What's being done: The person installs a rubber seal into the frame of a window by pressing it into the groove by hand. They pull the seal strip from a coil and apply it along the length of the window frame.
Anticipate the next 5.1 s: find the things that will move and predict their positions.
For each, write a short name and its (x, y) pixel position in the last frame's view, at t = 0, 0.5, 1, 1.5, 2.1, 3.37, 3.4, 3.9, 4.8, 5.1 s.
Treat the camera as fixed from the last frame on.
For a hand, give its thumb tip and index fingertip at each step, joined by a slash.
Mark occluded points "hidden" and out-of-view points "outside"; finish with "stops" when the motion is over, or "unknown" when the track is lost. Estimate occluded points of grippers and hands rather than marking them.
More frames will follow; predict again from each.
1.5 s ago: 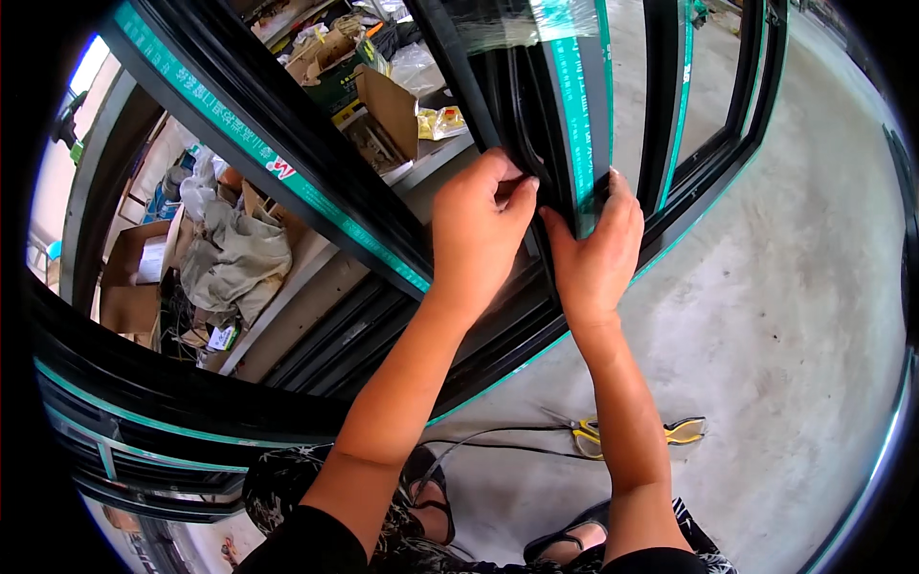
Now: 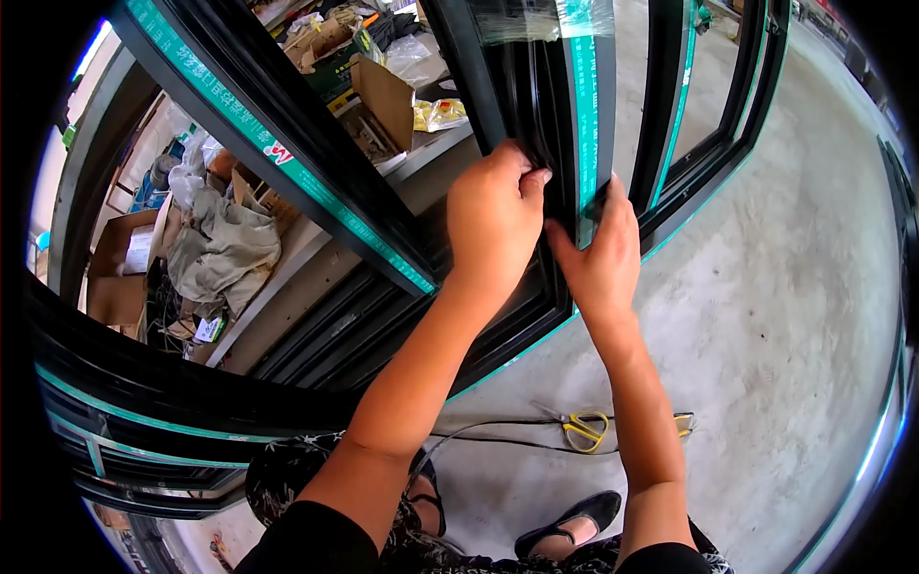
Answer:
black rubber seal strip: (543, 161) (532, 112) (523, 96) (531, 97) (525, 93) (525, 69) (529, 66) (542, 82) (529, 63) (529, 64)
left hand: (542, 169)/(531, 170) (523, 126)/(511, 114) (518, 104)/(509, 96) (527, 106)/(517, 99) (522, 104)/(505, 100) (526, 78)/(515, 84) (527, 78)/(517, 84) (539, 97)/(526, 102) (535, 83)/(521, 89) (522, 80)/(512, 73)
right hand: (560, 221)/(612, 171) (558, 178)/(620, 132) (551, 167)/(619, 126) (557, 158)/(622, 129) (547, 134)/(616, 97) (560, 159)/(624, 110) (561, 168)/(624, 120) (574, 248)/(613, 204) (546, 56)/(600, 26) (554, 58)/(613, 34)

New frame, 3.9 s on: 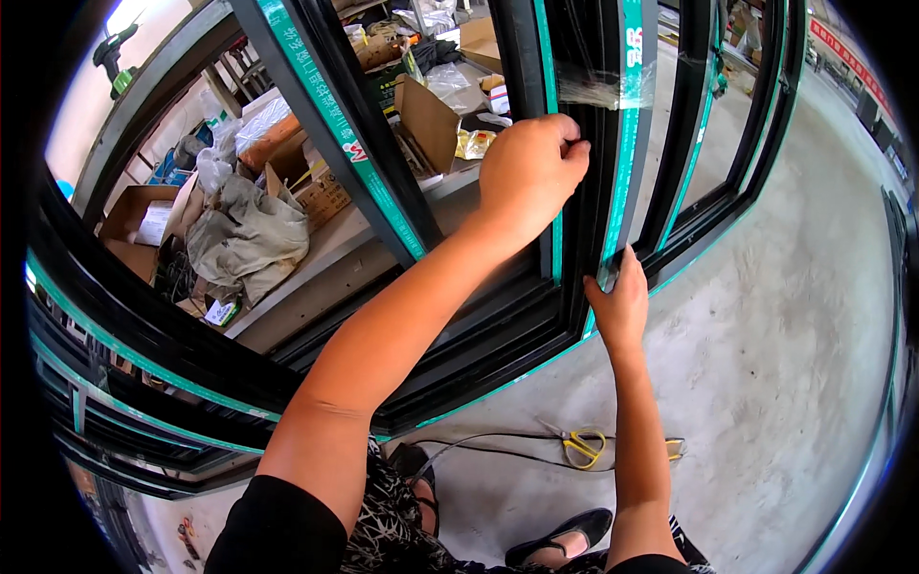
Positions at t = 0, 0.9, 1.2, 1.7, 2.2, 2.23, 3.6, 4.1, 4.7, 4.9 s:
left hand: (583, 147)/(571, 149) (584, 137)/(573, 140) (573, 132)/(567, 126) (581, 139)/(573, 140) (578, 144)/(570, 140) (578, 145)/(570, 139) (579, 148)/(574, 140) stops
right hand: (590, 277)/(626, 242) (596, 117)/(637, 96) (600, 118)/(646, 103) (607, 149)/(645, 117) (593, 139)/(628, 119) (594, 137)/(628, 120) (595, 131)/(639, 107) (605, 124)/(649, 103) (600, 147)/(646, 114) (604, 145)/(647, 110)

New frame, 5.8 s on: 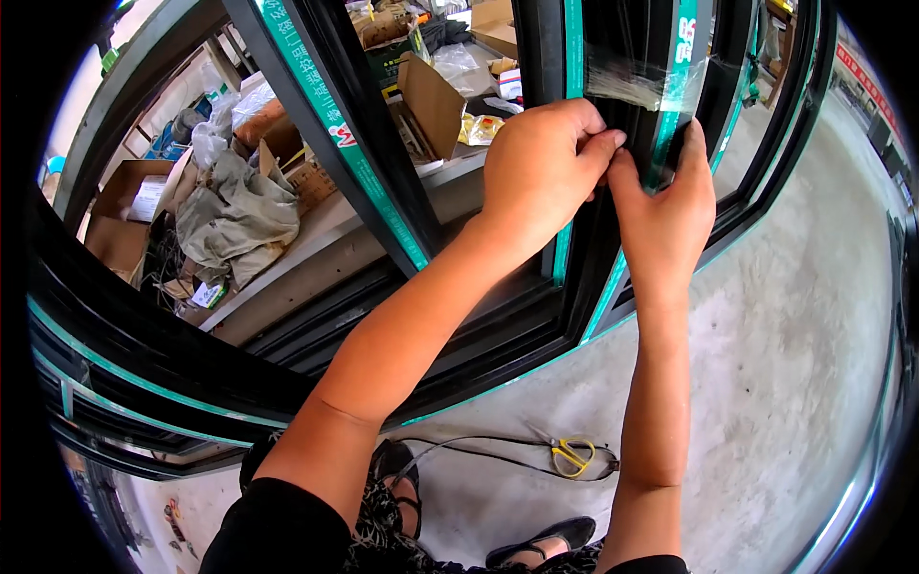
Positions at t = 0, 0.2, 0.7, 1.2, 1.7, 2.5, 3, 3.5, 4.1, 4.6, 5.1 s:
black rubber seal strip: (613, 132) (608, 126) (595, 13) (597, 7) (601, 20) (592, 19) (596, 20) (603, 24) (606, 22) (615, 15) outside
left hand: (611, 139)/(597, 148) (607, 138)/(595, 147) (594, 23)/(588, 20) (604, 22)/(587, 25) (617, 38)/(595, 38) (618, 37)/(598, 36) (616, 37)/(593, 37) (625, 35)/(596, 37) (622, 35)/(587, 40) (631, 24)/(596, 30) outside
right hand: (626, 146)/(684, 113) (622, 138)/(686, 115) (613, 132)/(685, 109) (611, 123)/(685, 104) (607, 121)/(678, 102) (610, 117)/(685, 98) (613, 108)/(692, 85) (618, 131)/(695, 110) (613, 154)/(688, 124) (599, 237)/(652, 209) (677, 212)/(705, 168)

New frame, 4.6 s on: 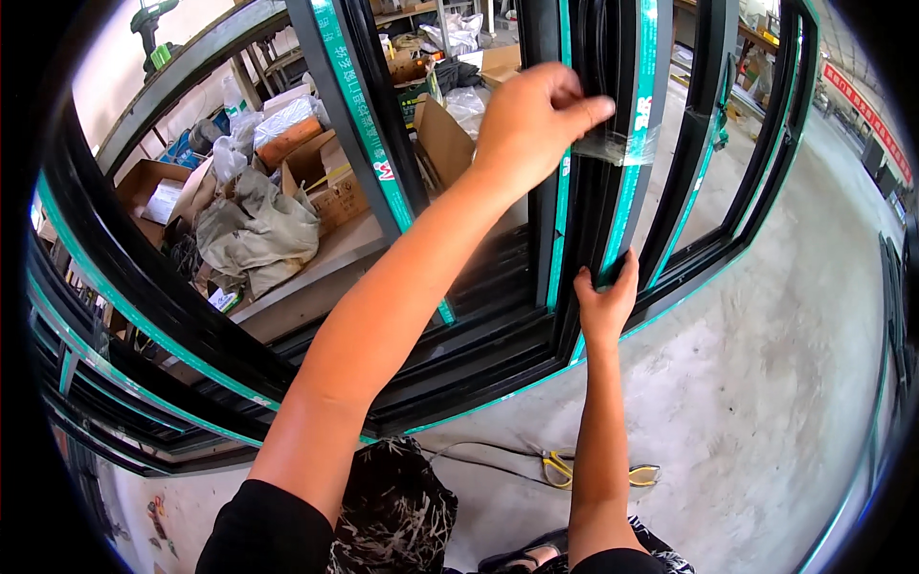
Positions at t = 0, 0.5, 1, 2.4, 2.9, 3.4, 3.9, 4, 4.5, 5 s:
black rubber seal strip: (596, 95) (594, 24) (614, 58) (618, 73) (622, 82) (626, 89) (638, 66) (636, 63) (620, 39) (607, 11)
left hand: (607, 103)/(582, 106) (599, 40)/(583, 24) (602, 47)/(590, 43) (605, 66)/(571, 38) (620, 64)/(627, 61) (622, 64)/(630, 68) (637, 47)/(639, 36) (631, 37)/(633, 31) (615, 7)/(623, 20) outside/(616, 8)
right hand: (585, 269)/(629, 245) (641, 244)/(663, 209) (605, 104)/(620, 95) (625, 101)/(688, 90) (610, 91)/(670, 82) (616, 105)/(681, 91) (628, 78)/(690, 75) (627, 80)/(691, 72) (613, 71)/(679, 54) (609, 40)/(676, 12)

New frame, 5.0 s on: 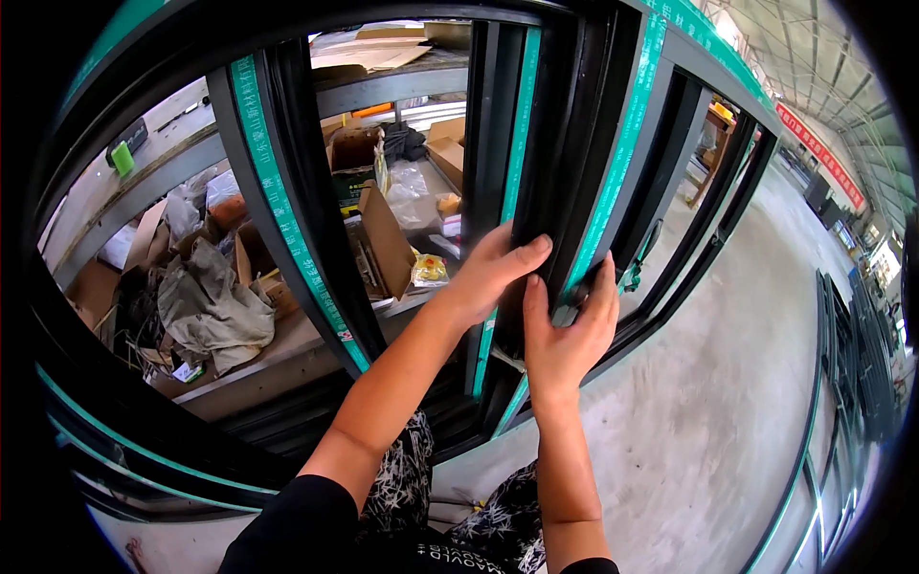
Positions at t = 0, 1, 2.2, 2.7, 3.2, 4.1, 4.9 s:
black rubber seal strip: (544, 250) (543, 263) (542, 286) (538, 282) (514, 324) (510, 336) (506, 342)
left hand: (545, 239)/(556, 226) (542, 258)/(552, 236) (537, 284)/(551, 263) (543, 273)/(558, 253) (514, 320)/(519, 286) (500, 331)/(489, 312) (495, 332)/(489, 330)
right hand: (538, 278)/(607, 252) (539, 279)/(611, 254) (539, 297)/(599, 270) (525, 314)/(593, 278) (509, 344)/(579, 309) (516, 354)/(575, 335) (509, 358)/(517, 354)

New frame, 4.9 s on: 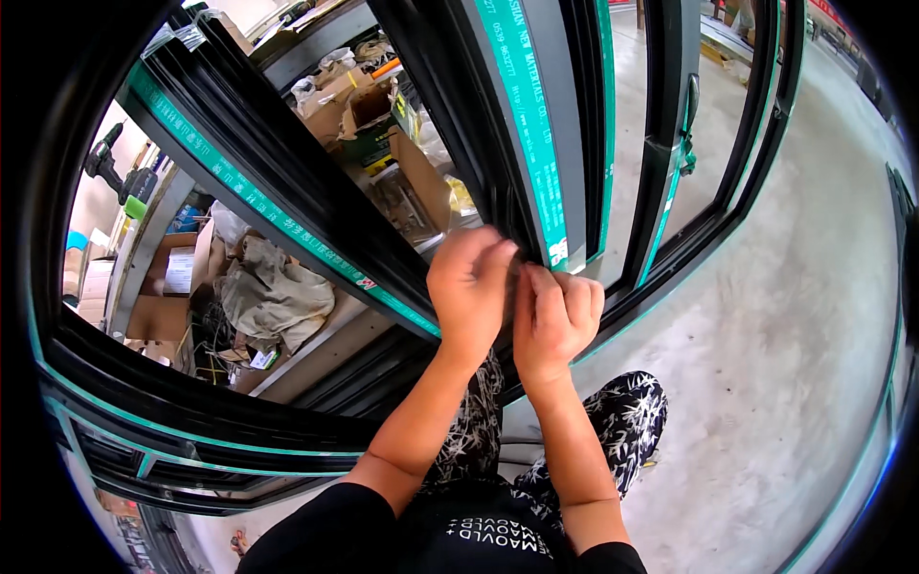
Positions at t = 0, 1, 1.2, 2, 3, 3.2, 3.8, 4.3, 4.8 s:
black rubber seal strip: (520, 255) (519, 245) (520, 240) (525, 235) (526, 239) (524, 230) (528, 244) (534, 261) (531, 263)
left hand: (506, 246)/(497, 245) (518, 256)/(502, 241) (521, 251)/(503, 236) (525, 251)/(503, 247) (520, 243)/(502, 248) (517, 236)/(499, 246) (522, 250)/(501, 251) (525, 276)/(510, 260) (525, 278)/(517, 256)
right hand: (529, 274)/(533, 267) (531, 255)/(592, 213) (533, 258)/(592, 213) (534, 260)/(599, 217) (537, 272)/(597, 241) (535, 281)/(597, 242) (539, 279)/(595, 242) (546, 296)/(595, 261) (540, 287)/(596, 251)

